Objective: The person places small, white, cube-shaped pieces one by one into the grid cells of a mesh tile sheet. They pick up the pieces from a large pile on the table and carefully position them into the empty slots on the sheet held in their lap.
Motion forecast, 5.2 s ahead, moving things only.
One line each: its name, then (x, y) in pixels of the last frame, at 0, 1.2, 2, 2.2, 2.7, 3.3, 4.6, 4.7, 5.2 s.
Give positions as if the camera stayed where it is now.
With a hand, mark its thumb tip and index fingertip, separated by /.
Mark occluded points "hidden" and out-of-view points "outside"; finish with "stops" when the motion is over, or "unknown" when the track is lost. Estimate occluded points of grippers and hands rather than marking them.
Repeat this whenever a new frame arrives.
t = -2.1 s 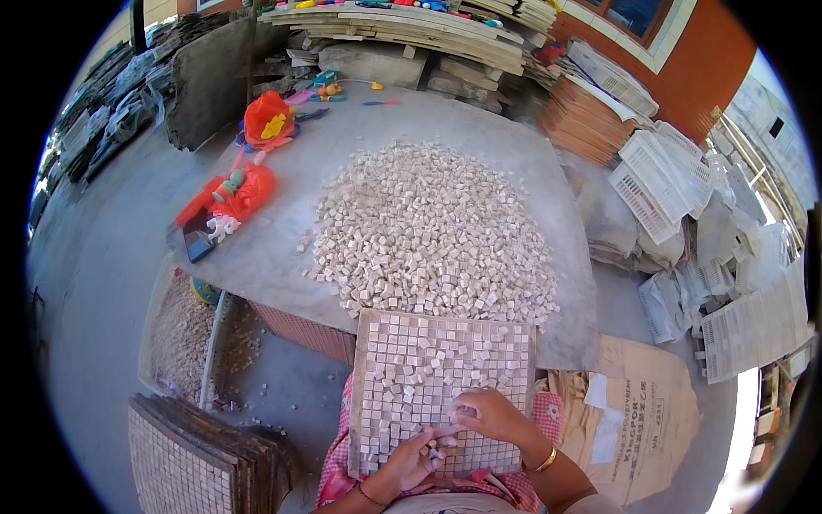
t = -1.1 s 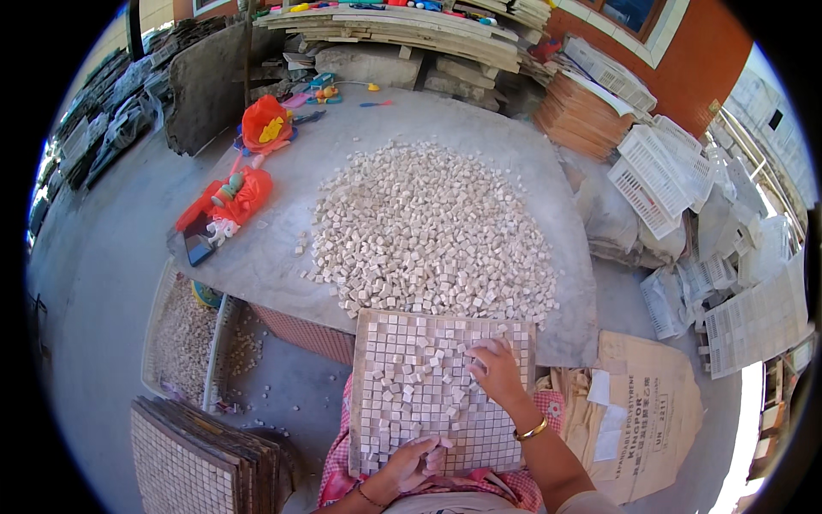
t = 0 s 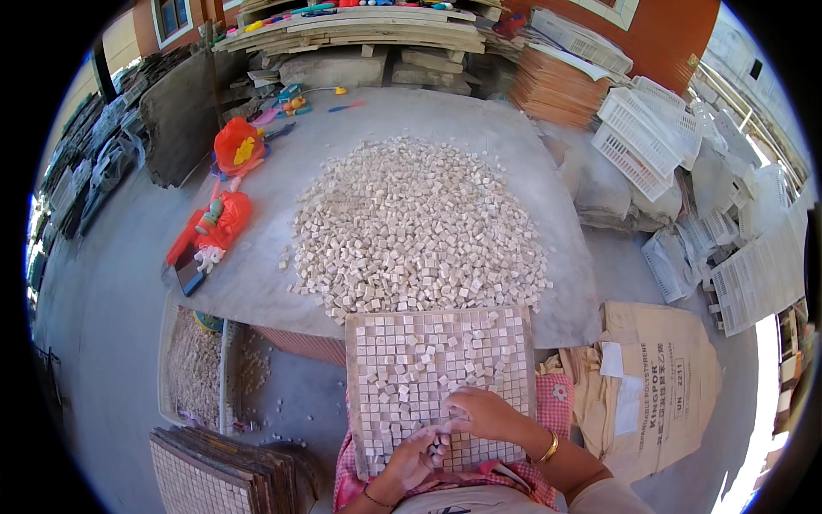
left hand: (432, 429)/(447, 432) (434, 447)/(440, 446) (435, 444)/(440, 442) (427, 444)/(433, 443) (438, 440)/(452, 445) (435, 437)/(444, 455) (440, 426)/(454, 417) (441, 429)/(455, 420) (450, 434)/(466, 426)
right hand: (454, 419)/(453, 407) (472, 374)/(469, 363) (465, 368)/(469, 356) (476, 366)/(470, 360) (464, 388)/(466, 381) (441, 365)/(440, 351) (469, 426)/(463, 414) (464, 432)/(459, 420) (485, 416)/(477, 418)

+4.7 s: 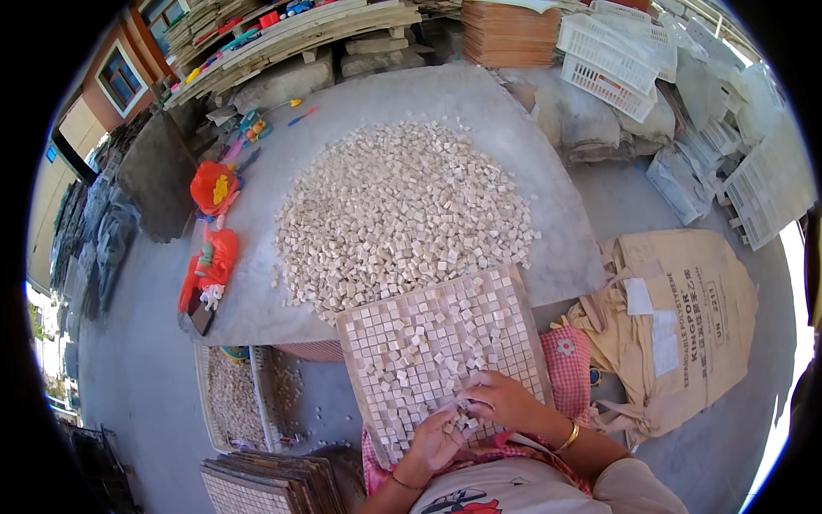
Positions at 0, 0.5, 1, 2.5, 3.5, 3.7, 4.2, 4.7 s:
handful of small white cube tiles: (460, 421) (463, 428) (454, 432) (459, 423) (451, 415) (451, 417) (444, 435) (445, 441)
small white cube tile: hidden (484, 396) (462, 326) hidden hidden hidden hidden hidden
left hand: (451, 409)/(466, 397) (459, 413)/(478, 402) (452, 419)/(470, 415) (446, 406)/(470, 396) (430, 398)/(460, 386) (432, 399)/(459, 386) (444, 412)/(457, 414) (455, 418)/(461, 423)
right hand: (471, 409)/(463, 398) (490, 389)/(484, 392) (466, 330)/(469, 328) (479, 422)/(477, 408) (467, 409)/(466, 393) (465, 407)/(462, 393) (489, 359)/(487, 350) (470, 327)/(470, 309)

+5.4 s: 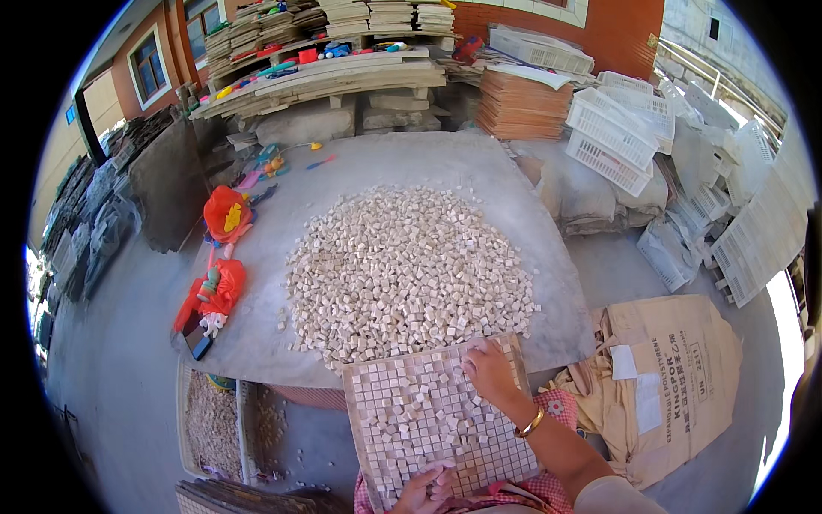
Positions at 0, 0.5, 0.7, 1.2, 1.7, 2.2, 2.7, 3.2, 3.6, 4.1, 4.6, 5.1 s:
right hand: (467, 366)/(469, 358) (473, 369)/(476, 362) (505, 347)/(497, 347) (479, 358)/(486, 355) (488, 361)/(492, 356) (490, 349)/(495, 349) (494, 348)/(497, 343) (492, 354)/(492, 346) (481, 350)/(482, 342) (486, 354)/(488, 349) (472, 357)/(473, 353) (477, 369)/(478, 362)

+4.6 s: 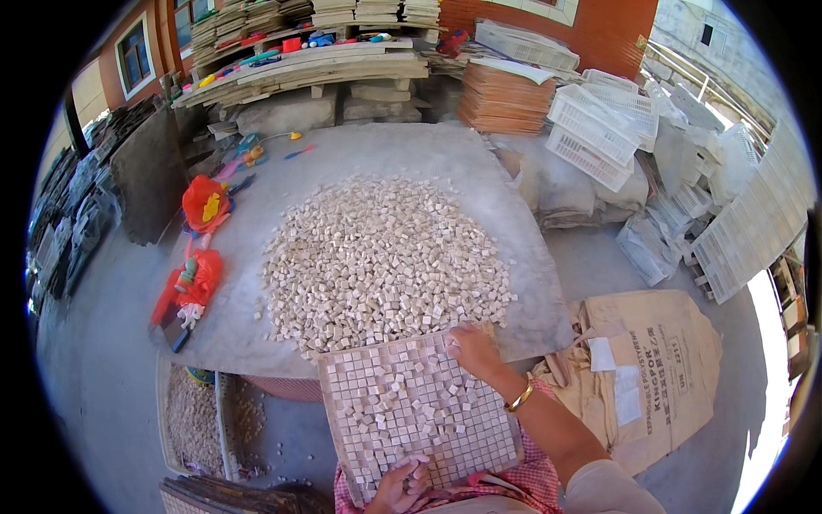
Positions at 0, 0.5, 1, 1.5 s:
left hand: (418, 461)/(427, 463) (414, 461)/(425, 461) (417, 447)/(428, 446) (409, 461)/(417, 468)
right hand: (448, 347)/(450, 342) (454, 359)/(455, 352) (431, 450)/(426, 434) (476, 340)/(469, 330)

